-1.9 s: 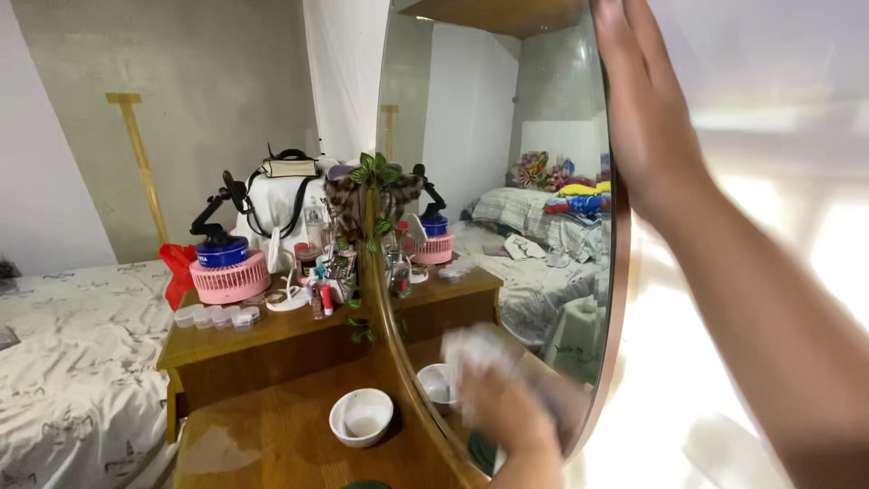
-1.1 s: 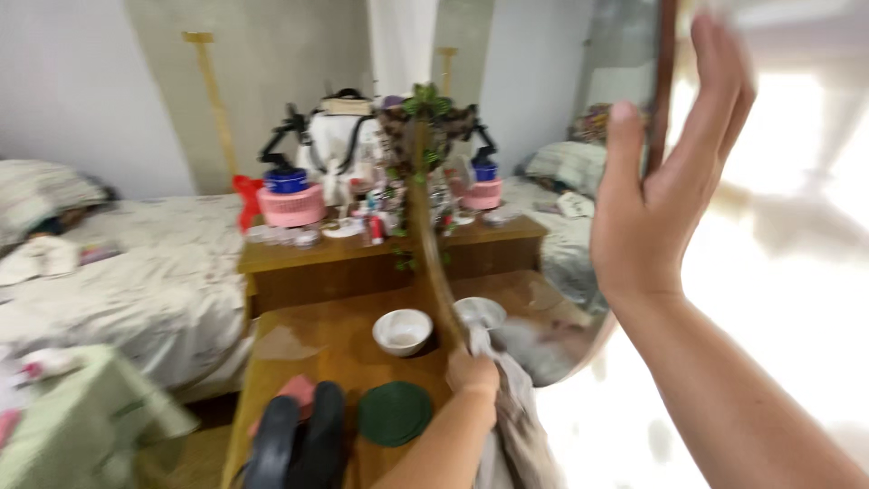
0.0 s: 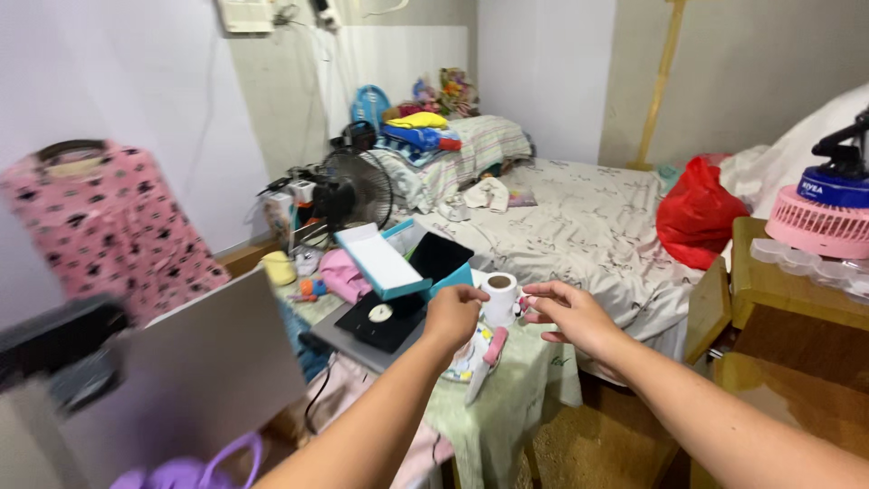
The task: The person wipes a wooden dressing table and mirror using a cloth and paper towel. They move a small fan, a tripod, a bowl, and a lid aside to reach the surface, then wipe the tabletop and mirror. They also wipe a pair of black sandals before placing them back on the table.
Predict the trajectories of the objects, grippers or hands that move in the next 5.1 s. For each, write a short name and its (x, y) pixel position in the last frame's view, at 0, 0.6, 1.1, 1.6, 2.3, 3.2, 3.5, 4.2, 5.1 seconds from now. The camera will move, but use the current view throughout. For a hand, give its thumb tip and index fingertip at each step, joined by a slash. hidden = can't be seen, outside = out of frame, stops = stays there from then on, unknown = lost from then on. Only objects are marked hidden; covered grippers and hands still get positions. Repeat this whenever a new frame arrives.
white paper roll: (498, 297) (493, 304) (484, 258) (515, 262) outside outside outside outside outside
left hand: (476, 307)/(486, 304) (487, 322)/(494, 301) (483, 289)/(491, 280) (483, 276)/(495, 275) outside unknown
right hand: (535, 300)/(524, 293) (521, 274)/(514, 269) (538, 262)/(532, 267) (550, 256)/(535, 262) outside outside outside/(551, 460) outside/(535, 483) outside

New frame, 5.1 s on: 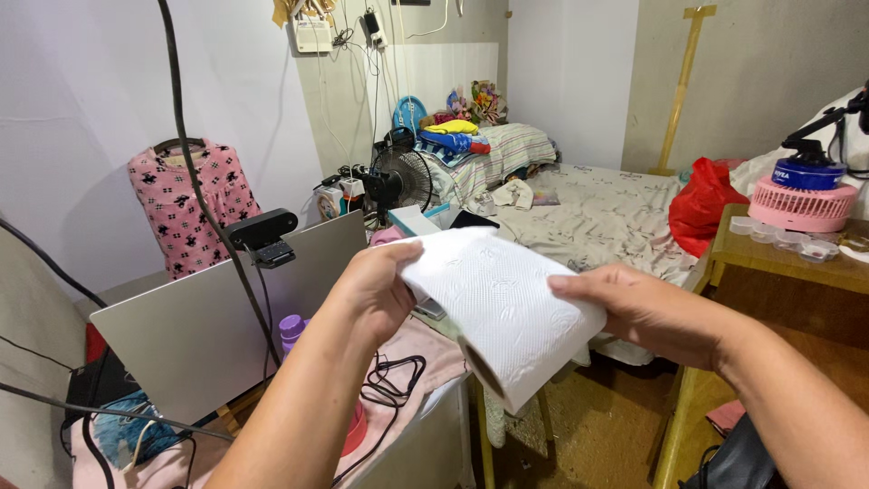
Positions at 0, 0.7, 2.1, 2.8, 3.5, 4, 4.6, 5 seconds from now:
white paper roll: (530, 340) (537, 343) (596, 295) (525, 357) (471, 321) (414, 328) stops
white paper towel piece: hidden hidden (543, 436) (464, 431) (407, 244) (446, 243) (727, 262) outside
left hand: (414, 239)/(426, 239) (386, 220)/(400, 219) (536, 397)/(529, 384) (437, 406)/(440, 386) (417, 281)/(421, 278) (438, 271)/(446, 266) (710, 303)/(683, 227) outside
right hand: (553, 284)/(549, 327) (562, 307)/(553, 310) (620, 283)/(603, 292) (547, 364)/(548, 359) (475, 336)/(458, 316) (480, 249)/(458, 260) (720, 238)/(692, 230) outside

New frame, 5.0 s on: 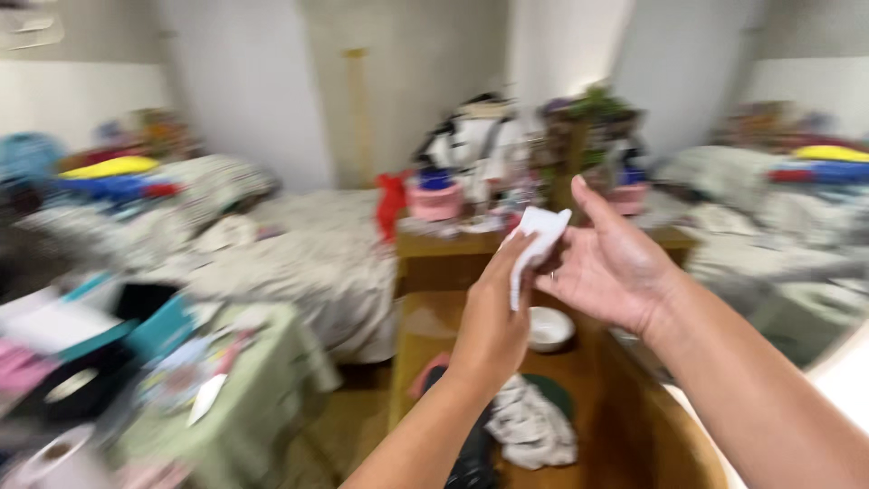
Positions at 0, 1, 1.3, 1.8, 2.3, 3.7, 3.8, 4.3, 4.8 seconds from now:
white paper towel piece: (539, 242) (853, 55) outside outside hidden outside outside outside outside
left hand: (527, 274)/(530, 234) outside/(865, 12) outside outside outside outside outside outside outside
right hand: (575, 177)/(514, 222) outside outside outside outside outside outside outside outside

